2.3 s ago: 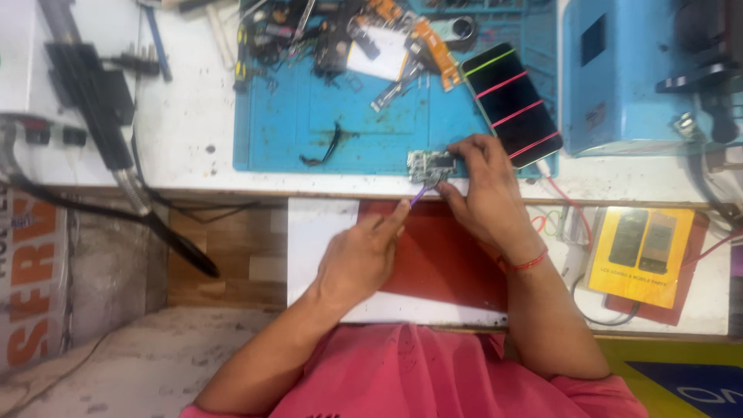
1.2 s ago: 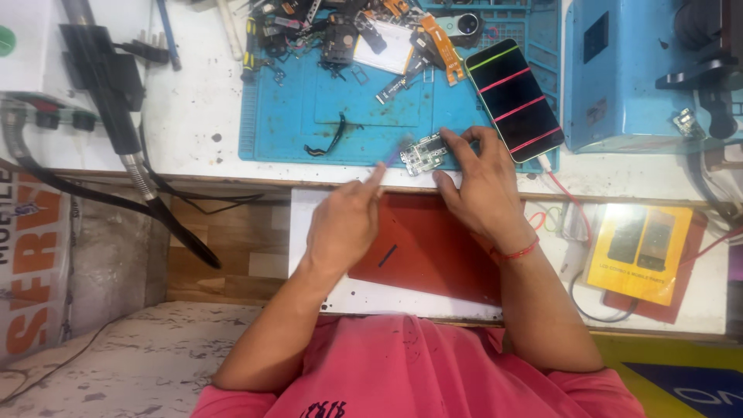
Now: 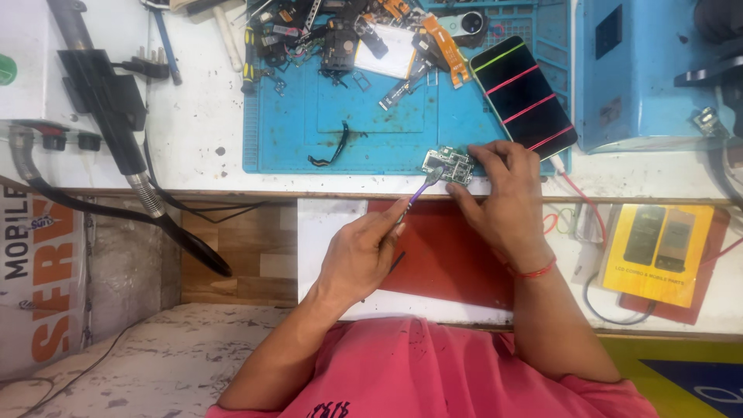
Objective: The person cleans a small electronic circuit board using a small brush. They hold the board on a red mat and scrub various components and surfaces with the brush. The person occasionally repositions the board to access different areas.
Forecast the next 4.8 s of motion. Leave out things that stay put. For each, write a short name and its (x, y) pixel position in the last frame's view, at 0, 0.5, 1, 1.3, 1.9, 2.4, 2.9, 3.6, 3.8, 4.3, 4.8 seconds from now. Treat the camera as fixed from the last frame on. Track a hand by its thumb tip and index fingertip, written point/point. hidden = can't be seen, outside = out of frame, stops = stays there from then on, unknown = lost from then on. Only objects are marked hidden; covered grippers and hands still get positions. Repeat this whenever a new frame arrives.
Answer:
small circuit board: (448, 165) (444, 162) (439, 162) (435, 157) stops
small purple brush: (414, 197) (402, 161) (407, 171) (406, 174) (424, 182) (417, 181) (402, 177) (421, 183) (406, 180) (414, 179) (419, 171)
left hand: (402, 228)/(408, 194) (390, 205)/(402, 171) (396, 211)/(406, 180) (394, 222)/(409, 185) (398, 216)/(410, 181) (395, 215)/(407, 184) (389, 214)/(399, 184) (395, 222)/(409, 183) (390, 222)/(406, 187) (397, 219)/(412, 185) (400, 212)/(414, 178)

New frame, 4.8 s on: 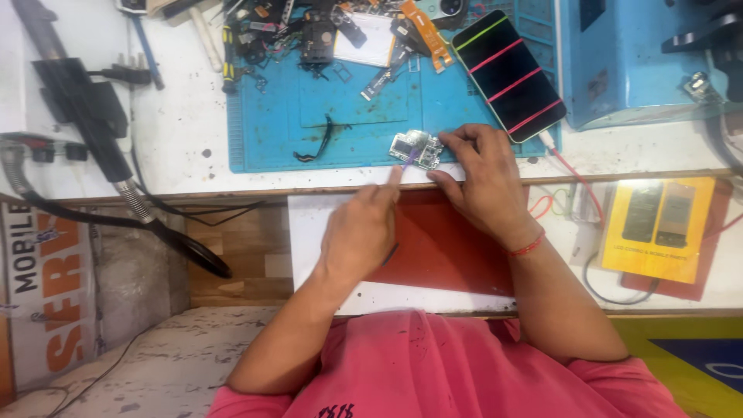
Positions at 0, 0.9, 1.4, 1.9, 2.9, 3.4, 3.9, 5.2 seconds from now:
small purple brush: (406, 164) (394, 163) (389, 162) (389, 164) (386, 155) (394, 161) (388, 159) (385, 167)
left hand: (390, 205)/(401, 170) (385, 201)/(393, 173) (381, 205)/(388, 170) (380, 205)/(386, 171) (375, 200)/(385, 165) (386, 213)/(396, 176) (378, 204)/(388, 171) (380, 212)/(389, 179)

